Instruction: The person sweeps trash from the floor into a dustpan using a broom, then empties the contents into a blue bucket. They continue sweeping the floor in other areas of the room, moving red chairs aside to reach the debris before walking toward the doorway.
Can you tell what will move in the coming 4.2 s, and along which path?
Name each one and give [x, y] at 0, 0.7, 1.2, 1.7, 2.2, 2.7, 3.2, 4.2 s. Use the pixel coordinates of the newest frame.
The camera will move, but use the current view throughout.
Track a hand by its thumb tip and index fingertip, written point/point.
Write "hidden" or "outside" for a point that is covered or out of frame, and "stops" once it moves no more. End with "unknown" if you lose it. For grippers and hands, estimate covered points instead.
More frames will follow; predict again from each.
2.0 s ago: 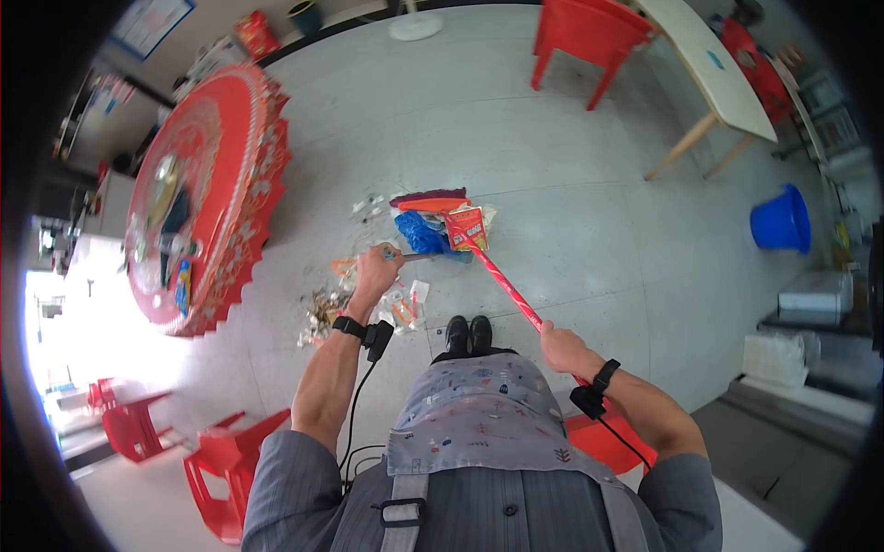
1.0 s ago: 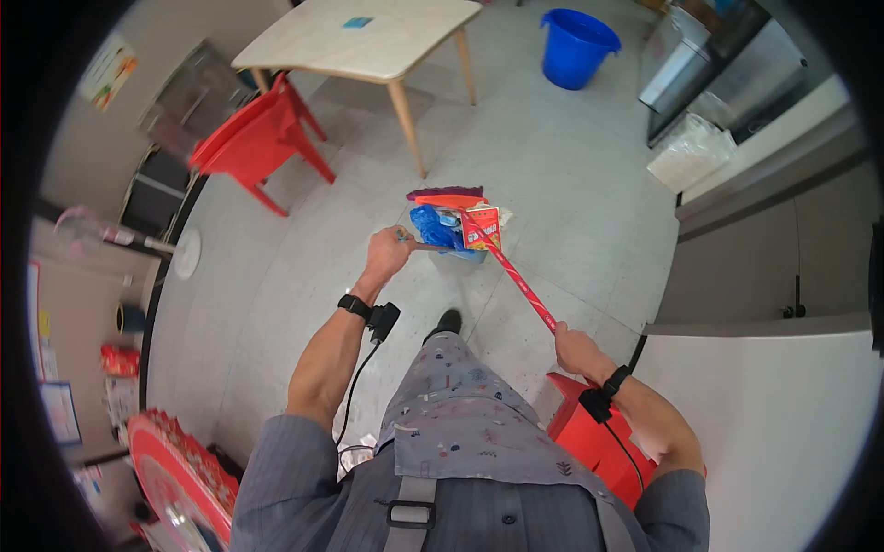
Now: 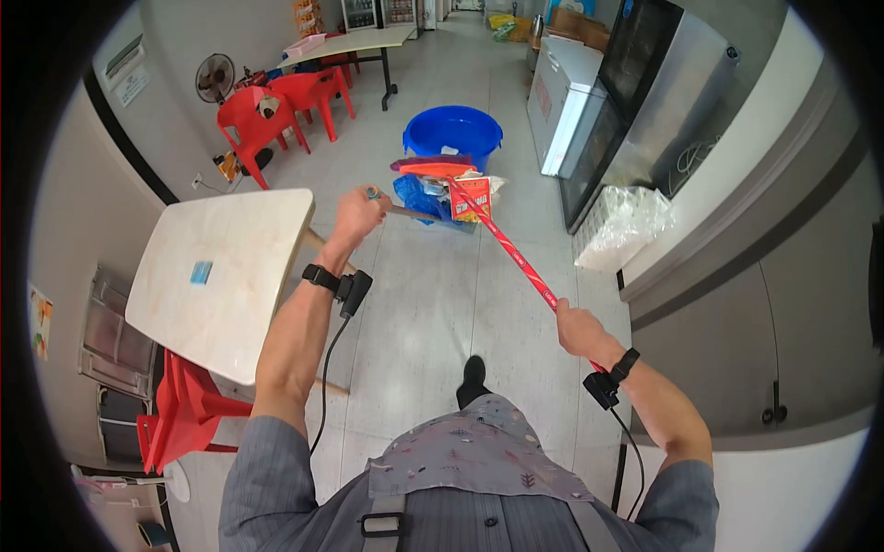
red broom with purple bristles: [500, 237] [491, 100] [472, 107] [483, 98] [495, 83] [502, 74] [469, 77] [428, 361]
blue-gray long-handled dustpan: [447, 221] [469, 90] [470, 89] [476, 87] [483, 81] [475, 72] [455, 64] [443, 421]
crumpled blue plastic bag: [417, 197] [452, 95] [460, 98] [473, 96] [481, 99] [478, 109] [478, 109] hidden
red and yellow packet: [470, 199] [481, 90] [451, 100] [454, 102] [448, 107] [446, 124] [446, 124] hidden
left hand: [387, 199]/[386, 203] [416, 94]/[419, 97] [410, 135]/[418, 136] [435, 144]/[442, 143] [456, 151]/[464, 148] [453, 139]/[460, 138] [449, 112]/[448, 118] [481, 436]/[484, 437]
right hand: [565, 319]/[567, 312] [546, 139]/[546, 136] [529, 129]/[530, 127] [538, 119]/[537, 122] [548, 110]/[545, 113] [551, 106]/[547, 107] [524, 112]/[519, 112] [488, 291]/[486, 289]

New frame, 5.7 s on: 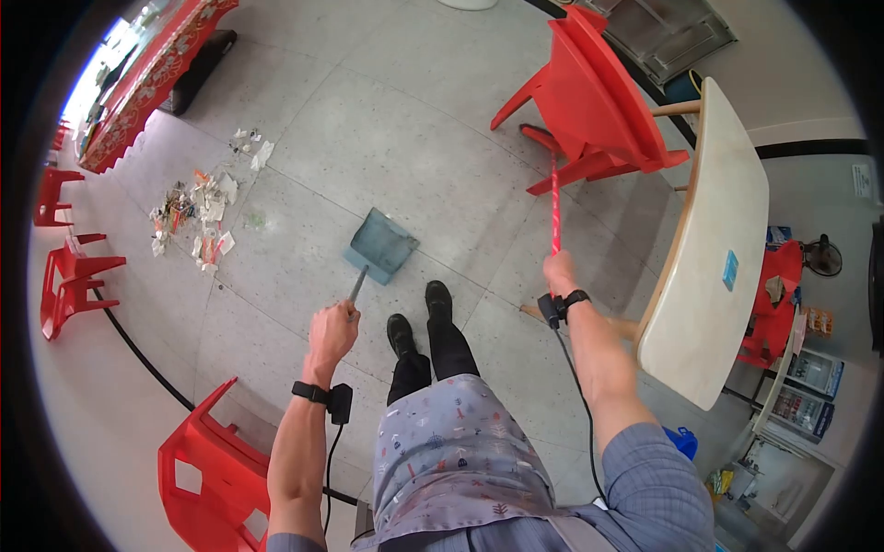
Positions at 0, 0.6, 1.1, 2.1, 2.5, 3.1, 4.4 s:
red broom with purple bristles: [555, 200] [516, 203] [453, 246] [215, 285] [254, 255] [148, 238] [111, 194]
blue-gray long-handled dustpan: [380, 247] [394, 220] [366, 248] [218, 360] [182, 337] [138, 320] [111, 264]
left hand: [355, 315]/[351, 314] [373, 270]/[369, 270] [351, 285]/[347, 284] [221, 385]/[222, 386] [184, 369]/[186, 371] [141, 349]/[145, 351] [113, 275]/[117, 278]
right hand: [551, 259]/[550, 262] [502, 275]/[503, 289] [489, 352]/[492, 360] [285, 341]/[295, 344] [340, 286]/[350, 276] [182, 231]/[193, 221] [125, 172]/[131, 167]

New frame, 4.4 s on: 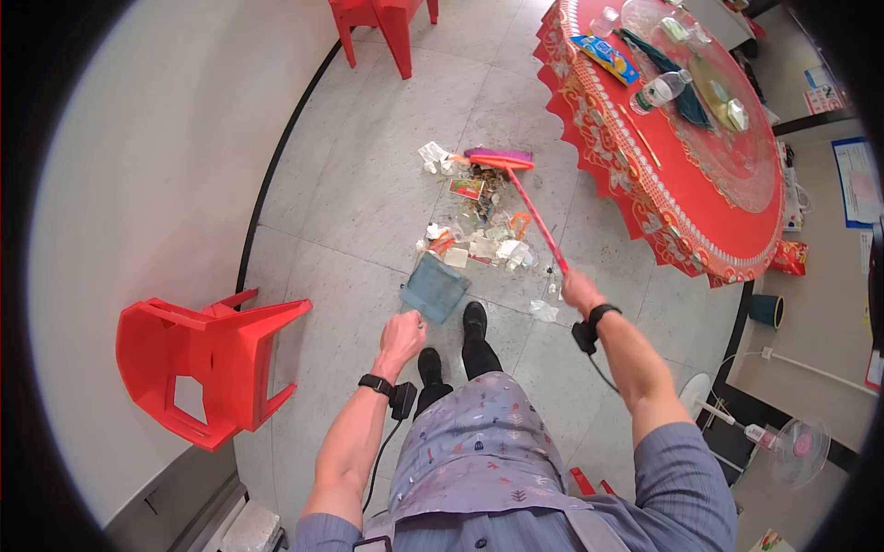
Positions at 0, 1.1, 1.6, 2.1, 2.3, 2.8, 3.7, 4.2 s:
red broom with purple bristles: [530, 207] [480, 313] [469, 216] [469, 367] [485, 377] [522, 338] [589, 381] [473, 399]
blue-gray long-handled dustpan: [434, 290] [413, 312] [418, 325] [426, 340] [427, 345] [424, 338] [433, 337] [427, 332]
pile of paper scraps and wrappers: [477, 214] [424, 296] [438, 271] [426, 333] [416, 356] [435, 327] stops
left hand: [424, 325]/[419, 325] [431, 333]/[424, 333] [423, 351]/[418, 351] [425, 352]/[421, 352] [424, 356]/[419, 354] [436, 354]/[430, 353] [450, 359]/[444, 357] [448, 357]/[443, 354]
right hand: [564, 278]/[567, 281] [537, 412]/[542, 407] [508, 276]/[513, 277] [523, 439]/[530, 437] [546, 460]/[552, 462] [527, 407]/[532, 411] [571, 428]/[574, 434] [479, 467]/[485, 473]

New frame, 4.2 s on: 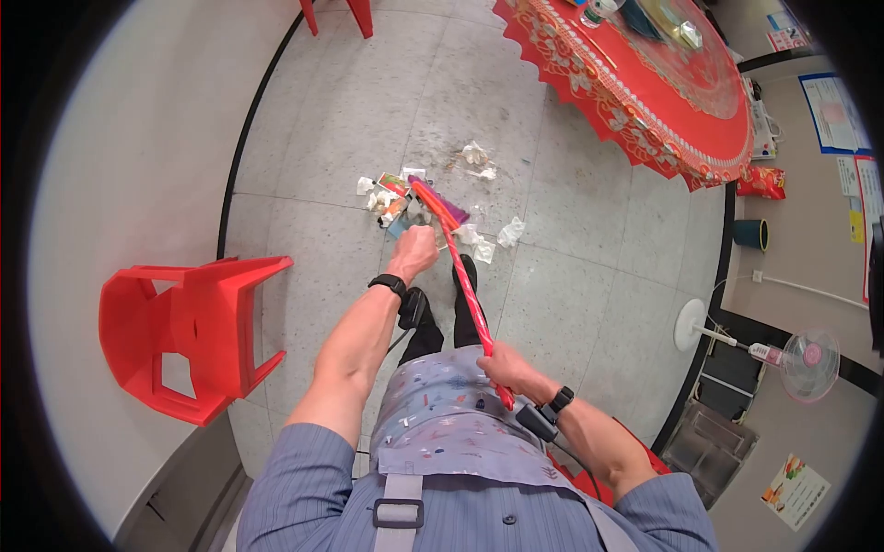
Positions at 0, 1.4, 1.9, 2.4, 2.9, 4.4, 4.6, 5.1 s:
red broom with purple bristles: [464, 279] [452, 378] [413, 492] [354, 551] outside outside stops
blue-gray long-handled dustpan: [409, 221] [391, 398] [384, 510] outside outside outside stops
pile of paper scraps and wrappers: [412, 207] [390, 359] [373, 473] [354, 543] outside outside outside outside
white paper scrap: hidden [412, 369] [382, 494] outside outside outside outside outside
left hand: [433, 245]/[427, 244] [403, 428]/[402, 428] [398, 521]/[398, 519] outside outside outside stops
right hand: [482, 360]/[491, 367] [569, 393]/[568, 379] [496, 490]/[491, 477] [373, 545]/[363, 537] outside outside stops

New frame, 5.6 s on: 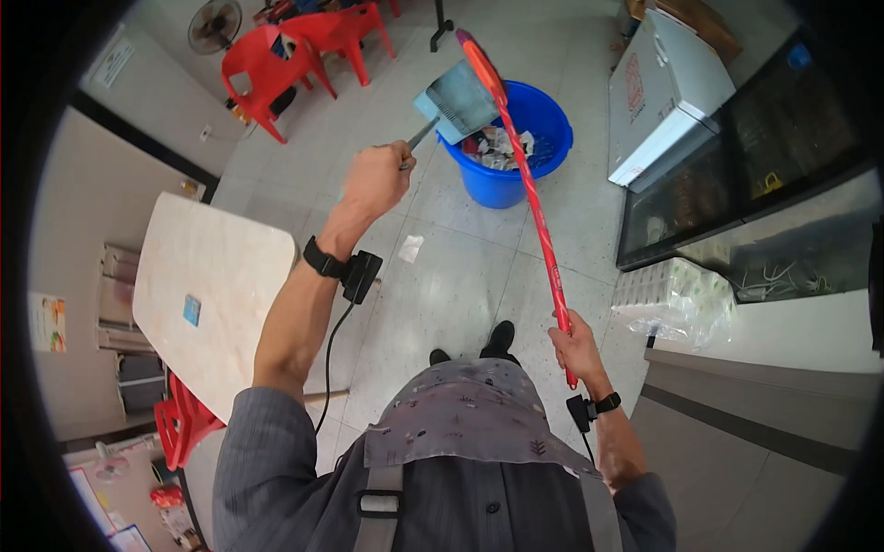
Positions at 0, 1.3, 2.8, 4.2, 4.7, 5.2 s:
red broom with purple bristles: [533, 200] [426, 226] [346, 521] outside outside outside
blue-gray long-handled dustpan: [457, 103] [402, 291] [400, 533] outside outside outside
white paper scrap: [410, 248] [404, 242] [410, 472] outside outside outside
left hand: [412, 164]/[409, 161] [403, 318]/[402, 323] [421, 544]/[426, 542] outside outside outside
right hand: [554, 330]/[553, 316] [470, 252]/[482, 259] [396, 480]/[400, 475] outside outside outside

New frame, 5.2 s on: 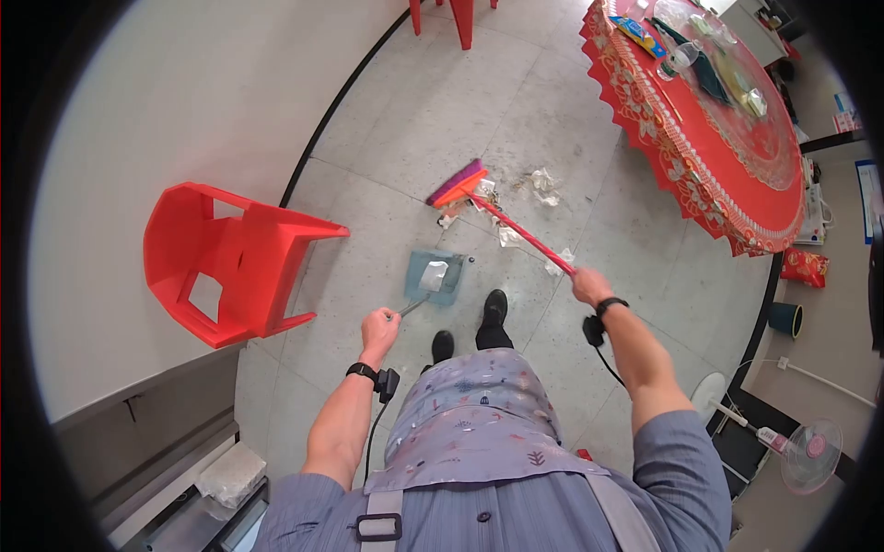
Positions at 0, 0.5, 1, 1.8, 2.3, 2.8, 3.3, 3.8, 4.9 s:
red broom with purple bristles: [508, 222] [555, 272] [452, 268] [548, 191] [563, 223] [582, 243] [576, 263] [621, 251] [644, 244]
blue-gray long-handled dustpan: [432, 279] [429, 293] [402, 313] [435, 276] [462, 253] [464, 263] [488, 243] [508, 235] [530, 209]
white paper scrap: [434, 275] [429, 290] [403, 312] [437, 275] [463, 250] [465, 262] [489, 242] [509, 234] [533, 210]
bunch of crumpled tissues and scraps: [490, 210] [523, 256] [536, 244] [536, 244] [536, 244] [536, 244] [538, 242] [551, 243] [551, 243]
left hand: [397, 316]/[393, 318] [397, 326]/[393, 327] [376, 346]/[373, 345] [404, 309]/[400, 309] [436, 284]/[431, 285] [445, 289]/[440, 288] [473, 270]/[468, 269] [489, 256]/[483, 253] [510, 227]/[508, 227]
right hand: [574, 277]/[576, 283] [625, 346]/[630, 349] [528, 317]/[534, 320] [607, 260]/[611, 269] [608, 302]/[611, 308] [618, 334]/[617, 342] [593, 351]/[596, 353] [632, 332]/[629, 343] [626, 307]/[624, 316]

